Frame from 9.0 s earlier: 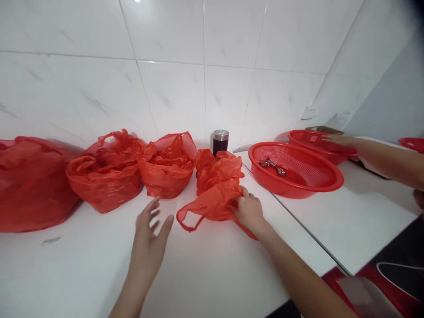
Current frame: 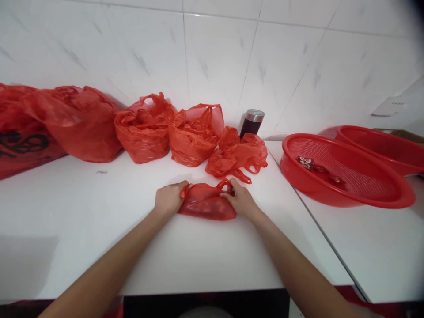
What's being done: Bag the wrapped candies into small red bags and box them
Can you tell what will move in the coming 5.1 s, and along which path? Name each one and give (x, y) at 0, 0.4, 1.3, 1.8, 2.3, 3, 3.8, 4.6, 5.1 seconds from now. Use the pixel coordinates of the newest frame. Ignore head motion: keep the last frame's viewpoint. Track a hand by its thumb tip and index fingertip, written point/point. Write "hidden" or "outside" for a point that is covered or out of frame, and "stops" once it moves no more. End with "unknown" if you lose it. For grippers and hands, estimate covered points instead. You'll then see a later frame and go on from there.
small red plastic bag: (207, 201) (203, 204) (177, 214) (100, 206) outside outside outside hidden hidden
small red plastic bag: (237, 156) (237, 156) (237, 156) (237, 156) (231, 157) (228, 167) (226, 177) (249, 237) hidden
red plastic colander basket: (346, 171) (346, 171) (346, 171) (346, 171) (346, 171) (346, 171) (346, 171) (350, 174) (317, 189)
right hand: (223, 194)/(229, 192) (221, 194)/(226, 195) (231, 184)/(231, 185) (243, 171)/(244, 171) (252, 164)/(250, 164) (284, 144)/(267, 141) (277, 175)/(269, 174) (315, 182)/(310, 176) (289, 170)/(297, 164)

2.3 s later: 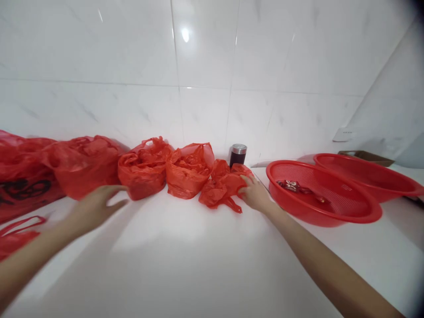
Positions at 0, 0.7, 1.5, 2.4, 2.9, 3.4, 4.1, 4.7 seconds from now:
small red plastic bag: (224, 187) (220, 197) (219, 207) (245, 263) hidden hidden (256, 266) (264, 272)
red plastic colander basket: (323, 193) (323, 193) (323, 193) (321, 196) (306, 212) (302, 210) stops
handful of wrapped candies: (290, 185) (290, 185) (290, 185) (290, 185) (290, 185) (263, 192) (269, 207) (279, 186)
left hand: (129, 197)/(129, 191) (200, 200)/(203, 186) (191, 210)/(194, 209) (194, 217)/(199, 214) unknown
right hand: (243, 192)/(241, 193) (261, 176)/(248, 174) (265, 201)/(259, 201) (296, 206)/(293, 200) (276, 196)/(283, 189) (259, 200)/(259, 195) (268, 223)/(257, 210) (263, 208)/(252, 202)

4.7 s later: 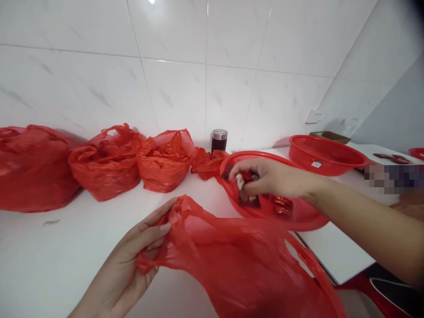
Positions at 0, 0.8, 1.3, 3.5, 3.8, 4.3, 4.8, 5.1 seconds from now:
small red plastic bag: (242, 265) (206, 265) (206, 267) (156, 274) (165, 246) (140, 241) (171, 245) (163, 246)
handful of wrapped candies: (246, 185) (207, 247) (207, 252) hidden hidden hidden hidden hidden
handful of wrapped candies: (283, 206) (285, 213) (286, 219) hidden hidden hidden hidden hidden
left hand: (170, 227)/(172, 202) (134, 254)/(131, 216) (137, 259)/(137, 223) unknown
right hand: (241, 196)/(230, 191) (277, 217)/(270, 210) (276, 220)/(282, 218) (68, 169)/(97, 152) (164, 180)/(170, 175) (150, 203)/(146, 189) (168, 206)/(156, 203) (181, 200)/(176, 207)

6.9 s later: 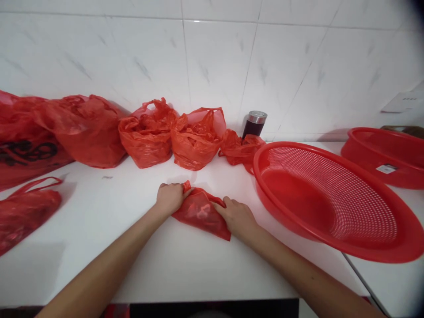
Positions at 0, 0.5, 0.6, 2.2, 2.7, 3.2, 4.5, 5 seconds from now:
small red plastic bag: (201, 212) (194, 209) (192, 207) hidden hidden hidden hidden hidden
red plastic colander basket: (386, 156) (386, 156) (386, 156) (386, 156) (421, 155) outside (346, 168) (336, 190)
left hand: (193, 186)/(182, 197) (178, 178)/(170, 191) (174, 176)/(166, 189) unknown
right hand: (223, 213)/(210, 203) (221, 210)/(215, 197) (220, 210)/(214, 200) (358, 174)/(354, 166) (399, 162)/(423, 154) (388, 160)/(394, 156) (390, 228)/(350, 222) unknown

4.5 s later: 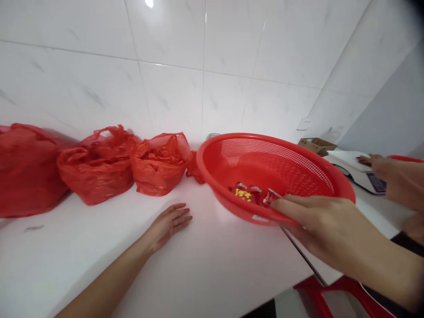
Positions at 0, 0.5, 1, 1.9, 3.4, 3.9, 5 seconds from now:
small red plastic bag: (193, 166) (193, 166) (193, 166) (200, 164) (156, 235) (143, 226) (166, 242)
red plastic colander basket: (273, 178) (273, 196) (272, 211) (263, 196) stops

